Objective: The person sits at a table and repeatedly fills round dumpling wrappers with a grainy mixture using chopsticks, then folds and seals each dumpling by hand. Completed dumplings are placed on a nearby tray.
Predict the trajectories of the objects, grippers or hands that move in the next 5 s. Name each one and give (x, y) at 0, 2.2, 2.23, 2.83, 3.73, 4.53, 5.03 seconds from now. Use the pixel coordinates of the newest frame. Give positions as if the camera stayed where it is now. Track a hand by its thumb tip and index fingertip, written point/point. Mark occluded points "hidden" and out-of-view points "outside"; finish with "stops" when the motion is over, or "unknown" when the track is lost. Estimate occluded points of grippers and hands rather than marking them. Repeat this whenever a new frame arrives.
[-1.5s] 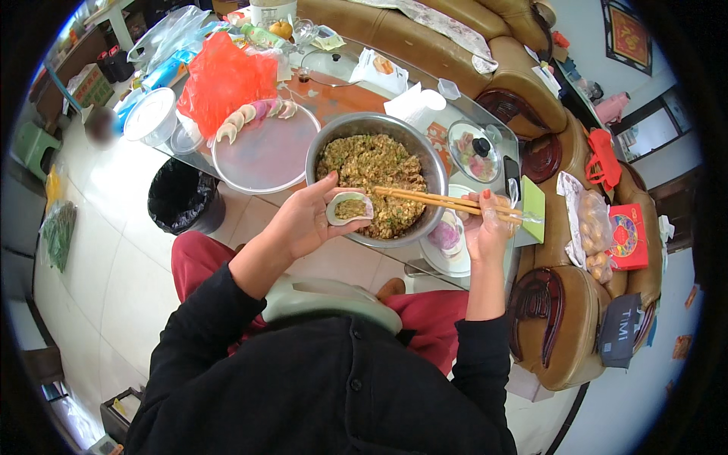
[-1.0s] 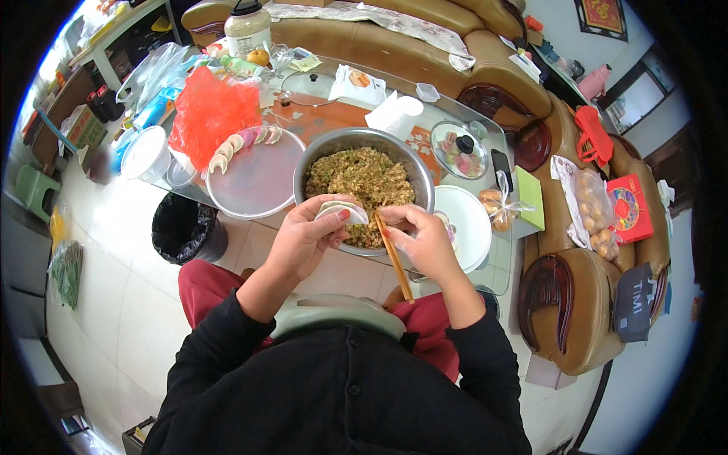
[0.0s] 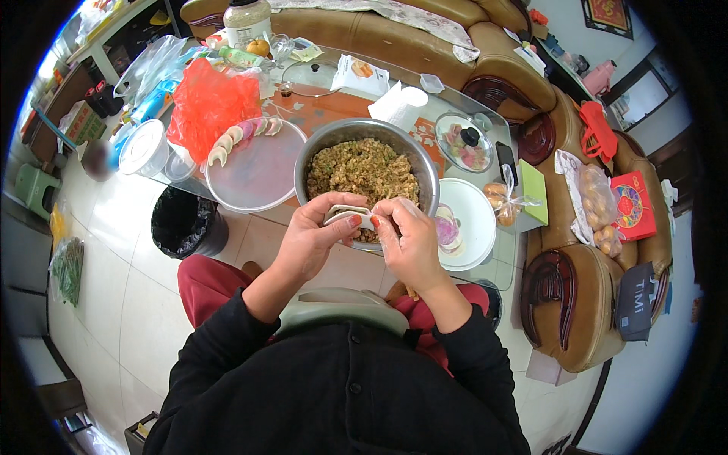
white-green dumpling: (348, 215) (354, 244) (351, 248) (351, 273) (352, 221) (361, 229) (362, 235)
left hand: (353, 217)/(357, 201) (359, 243)/(363, 244) (358, 244)/(363, 244) (362, 270)/(362, 276) (360, 228)/(363, 212) (360, 236)/(362, 215) (356, 238)/(364, 223)
right hand: (376, 221)/(378, 214) (365, 227)/(362, 224) (364, 228)/(362, 224) (368, 240)/(365, 239) (384, 237)/(384, 231) (391, 231)/(384, 221) (392, 230)/(384, 225)

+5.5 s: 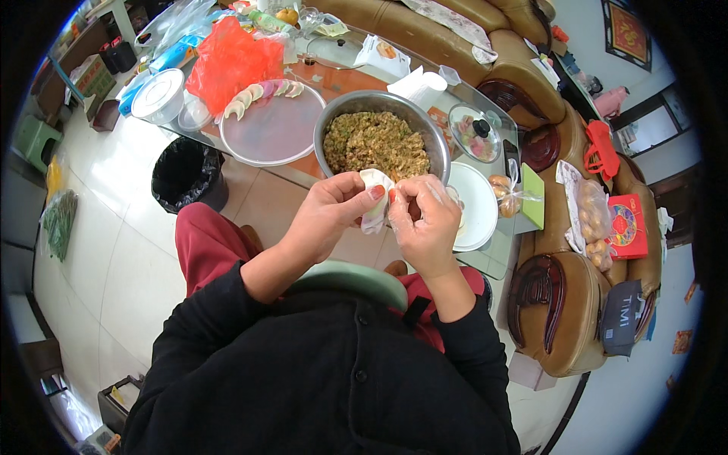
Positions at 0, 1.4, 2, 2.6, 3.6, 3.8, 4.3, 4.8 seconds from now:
white-green dumpling: (375, 197) (346, 199) (319, 178) (267, 153) (229, 120) stops
purple dumpling wrapper: (450, 208) (450, 208) (450, 208) (450, 208) (450, 208) (450, 208) (443, 208) (444, 181)
left hand: (373, 193)/(381, 186) (344, 192)/(355, 183) (301, 123)/(346, 140) (245, 133)/(276, 122) (227, 149)/(235, 146) (228, 149)/(236, 145) (283, 153)/(292, 151) (392, 174)/(399, 170)
right hand: (395, 193)/(398, 194) (361, 198)/(365, 173) (336, 181)/(326, 159) (275, 151)/(269, 139) (279, 102)/(280, 94) (432, 100)/(431, 95) (442, 217)/(453, 203) (447, 185)/(453, 178)

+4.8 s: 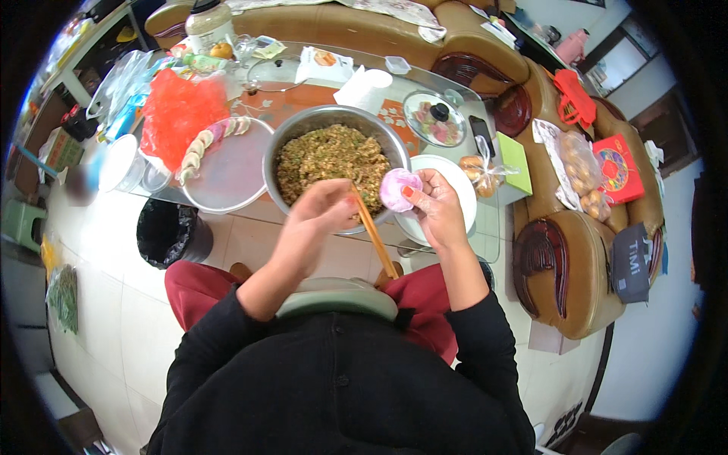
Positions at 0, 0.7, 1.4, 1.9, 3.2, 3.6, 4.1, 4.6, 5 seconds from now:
pair of wooden chopsticks: (373, 232) (373, 232) (363, 222) (404, 152) (378, 228) (391, 200) (399, 193) (398, 189) (391, 197)
purple dumpling wrapper: (399, 190) (356, 209) (292, 201) (287, 209) (313, 194) (323, 189) (325, 192) (321, 201) (318, 209)
left hand: (342, 198)/(351, 190) (346, 195)/(358, 196) (280, 183)/(294, 180) (274, 193)/(284, 187) (290, 165)/(313, 166) (291, 158)/(332, 168) (292, 161)/(332, 168) (290, 165)/(331, 181) (287, 170)/(332, 187)
right hand: (408, 189)/(413, 179) (372, 195)/(369, 188) (367, 238)/(363, 227) (413, 153)/(411, 152) (402, 254)/(413, 245) (453, 198)/(438, 201) (458, 193)/(447, 194) (451, 178)/(440, 182) (443, 180)/(435, 183)

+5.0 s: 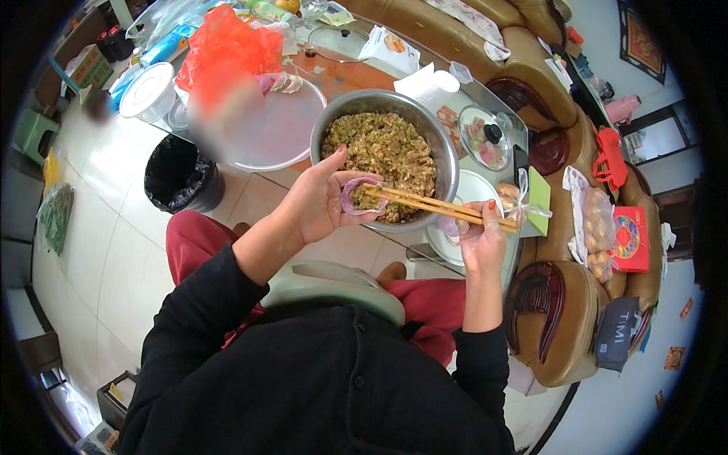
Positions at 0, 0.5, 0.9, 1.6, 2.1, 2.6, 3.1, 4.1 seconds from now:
pair of wooden chopsticks: (441, 207) (440, 208) (439, 211) (454, 201) (438, 206) (465, 213) (428, 254) (428, 254)
purple dumpling wrapper: (363, 197) (364, 202) (362, 203) (354, 190) (350, 187) (341, 178) (363, 169) (375, 185)
left hand: (341, 147)/(381, 178) (344, 152)/(382, 186) (343, 152)/(380, 185) (361, 205)/(367, 175) (356, 195)/(366, 172) (340, 172)/(351, 164) (364, 163)/(367, 155) (375, 186)/(381, 164)
right hand: (491, 205)/(481, 205) (491, 198)/(478, 201) (486, 202)/(477, 202) (509, 204)/(494, 203) (493, 206)/(480, 208) (480, 212)/(474, 217) (407, 201)/(407, 187) (402, 193)/(402, 186)

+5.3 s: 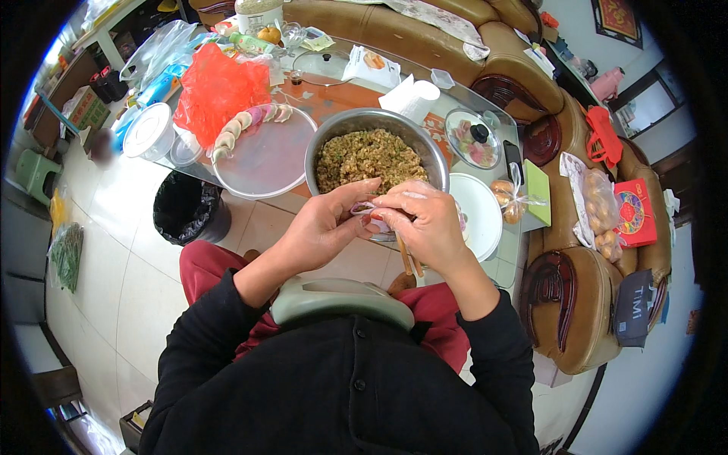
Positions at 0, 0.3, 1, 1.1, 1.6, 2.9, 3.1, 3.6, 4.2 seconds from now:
purple dumpling wrapper: (373, 217) (377, 215) (386, 210) (385, 204) (381, 210) (386, 186) (380, 181) (382, 187) (385, 195)
left hand: (370, 221)/(377, 185) (361, 212)/(364, 200) (377, 202)/(383, 181) (385, 206)/(392, 189) (385, 214)/(388, 202) (380, 190)/(378, 176) (374, 183)/(375, 174) (376, 189)/(376, 177) (381, 194)/(382, 183)
right hand: (382, 213)/(380, 203) (388, 211)/(387, 204) (400, 200)/(397, 197) (401, 196)/(397, 195) (397, 198)/(394, 200) (404, 203)/(406, 189) (417, 198)/(412, 187) (414, 199)/(410, 193) (409, 197)/(406, 192)

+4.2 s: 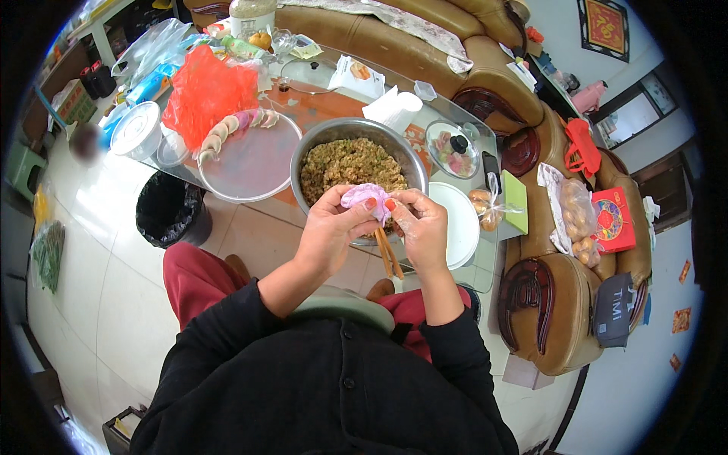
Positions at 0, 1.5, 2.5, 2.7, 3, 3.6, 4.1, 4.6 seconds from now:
purple dumpling wrapper: (367, 200) (353, 222) (333, 253) (334, 266) (321, 258) (305, 194) (291, 209) (245, 181)
left hand: (365, 200)/(365, 190) (351, 214)/(356, 208) (333, 245)/(342, 243) (336, 257)/(345, 255) (323, 251)/(331, 239) (280, 193)/(300, 177) (262, 161)/(312, 171) (222, 158)/(253, 146)
right hand: (391, 203)/(388, 198) (372, 211)/(367, 205) (352, 226)/(342, 228) (349, 241)/(345, 239) (333, 228)/(325, 216) (304, 211)/(315, 188) (300, 209)/(286, 194) (249, 184)/(240, 169)

